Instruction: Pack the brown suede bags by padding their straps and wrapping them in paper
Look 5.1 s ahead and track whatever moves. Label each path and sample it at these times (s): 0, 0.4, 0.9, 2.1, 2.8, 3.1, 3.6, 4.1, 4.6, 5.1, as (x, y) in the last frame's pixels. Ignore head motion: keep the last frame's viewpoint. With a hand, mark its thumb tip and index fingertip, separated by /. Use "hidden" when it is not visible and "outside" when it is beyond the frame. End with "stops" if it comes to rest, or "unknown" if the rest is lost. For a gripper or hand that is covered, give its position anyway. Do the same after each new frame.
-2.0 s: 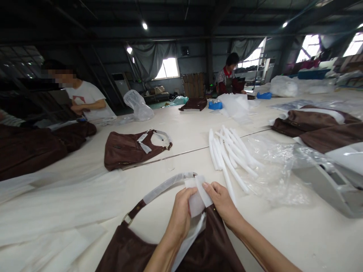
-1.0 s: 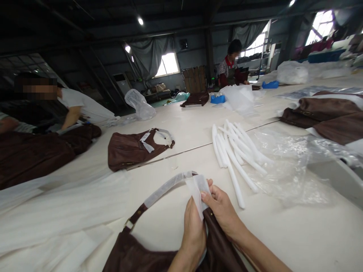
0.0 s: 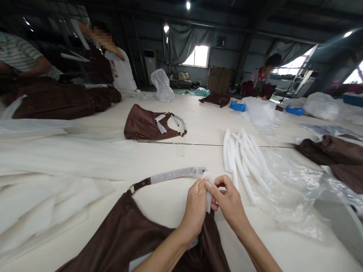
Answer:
brown suede shoulder bag: (150, 246) (151, 244) (228, 259) (227, 245) (226, 252) (168, 243) (170, 247) (171, 242) (166, 242) (149, 251)
small white wrapping sheet: (208, 189) (209, 188) (234, 207) (234, 205) (233, 206) (233, 212) (233, 209) (233, 210) (228, 209) (238, 217)
piece of clear tape: hidden hidden hidden hidden outside outside (237, 216) (233, 213) (231, 213) hidden
left hand: (209, 177)/(212, 189) (211, 181)/(214, 190) (243, 203)/(235, 204) (240, 205)/(235, 210) (239, 205)/(233, 216) (237, 206)/(235, 217) (237, 206)/(235, 219) (231, 203)/(234, 223) (230, 203)/(235, 212) (239, 211)/(239, 207)
right hand: (212, 182)/(219, 190) (209, 173)/(216, 183) (246, 193)/(237, 201) outside outside outside (241, 217)/(245, 231) (238, 213)/(243, 228) (234, 211)/(230, 221) (228, 210)/(234, 235)

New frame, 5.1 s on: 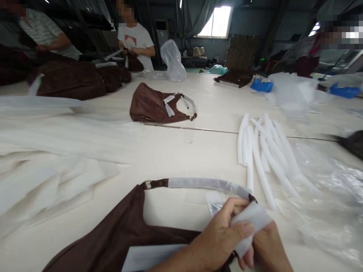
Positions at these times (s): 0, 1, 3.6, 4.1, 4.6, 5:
brown suede shoulder bag: (142, 246) (171, 260) hidden hidden (207, 250) outside
small white wrapping sheet: (250, 225) (249, 208) hidden hidden (237, 190) (235, 196)
small white wrapping sheet: hidden hidden hidden hidden outside (208, 231)
clear plastic bag: (320, 189) (320, 189) hidden (319, 197) (323, 213) (323, 213)
left hand: (253, 224)/(252, 212) (204, 168)/(205, 172) unknown
right hand: (237, 213)/(242, 241) (246, 209)/(245, 218) unknown

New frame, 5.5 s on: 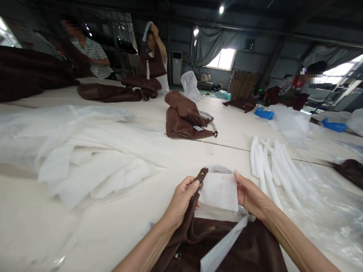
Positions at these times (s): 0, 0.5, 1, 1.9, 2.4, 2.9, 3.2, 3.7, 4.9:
brown suede shoulder bag: (218, 248) (213, 253) (210, 247) (204, 243) (203, 234) (208, 232) (210, 231) (211, 234) (224, 247)
small white wrapping sheet: (260, 196) (260, 200) (261, 200) (260, 200) (260, 199) (258, 197) (259, 196) (256, 196) (272, 202)
small white wrapping sheet: (219, 191) (220, 190) (210, 194) (202, 180) (197, 173) (195, 173) (198, 175) (200, 176) (222, 191)
left hand: (201, 181)/(199, 187) (198, 180)/(202, 185) (197, 184)/(200, 178) (202, 175)/(199, 176) (200, 174)/(197, 178) (186, 167)/(193, 171) (202, 175)/(201, 178) (204, 172)/(205, 177) (225, 182)/(223, 188)
right hand: (233, 173)/(223, 179) (222, 188)/(223, 186) (205, 183)/(204, 177) (209, 186)/(211, 182) (205, 180)/(207, 184) (199, 174)/(202, 184) (200, 175)/(202, 184) (199, 180)/(199, 184) (223, 175)/(216, 181)

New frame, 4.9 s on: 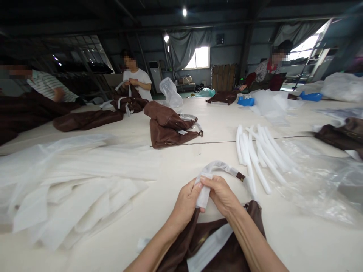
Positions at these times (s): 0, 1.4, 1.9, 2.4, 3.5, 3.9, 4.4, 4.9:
brown suede shoulder bag: (210, 246) hidden hidden hidden (222, 249) (226, 252) (222, 251) (221, 255)
small white wrapping sheet: (250, 189) hidden hidden hidden (263, 192) (264, 193) (267, 198) (270, 200)
small white wrapping sheet: (204, 191) hidden hidden hidden (210, 193) (209, 195) (212, 198) (220, 199)
piece of clear tape: hidden hidden outside outside (213, 194) (213, 197) (216, 199) hidden
right hand: (200, 176)/(197, 183) outside outside outside (214, 192)/(224, 203) (212, 195)/(216, 204) (212, 195)/(214, 201) (219, 196)/(218, 201)

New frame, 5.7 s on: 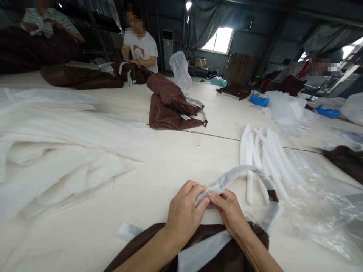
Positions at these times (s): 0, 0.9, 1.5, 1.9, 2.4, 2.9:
brown suede shoulder bag: (199, 253) (217, 236) (217, 236) (194, 256) (192, 264) (183, 213)
small white wrapping sheet: (272, 215) (269, 203) (269, 203) (268, 205) (266, 202) (240, 153)
small white wrapping sheet: (207, 196) (203, 186) (203, 186) (204, 186) (203, 188) (167, 137)
small white wrapping sheet: hidden (200, 164) outside (327, 214) outside outside
left hand: (206, 197)/(207, 195) (195, 155)/(192, 157) unknown
right hand: (210, 194)/(209, 196) (293, 249)/(275, 241) (358, 256)/(340, 243) (339, 210)/(339, 209) (262, 245)/(260, 233) (254, 169)/(253, 164)

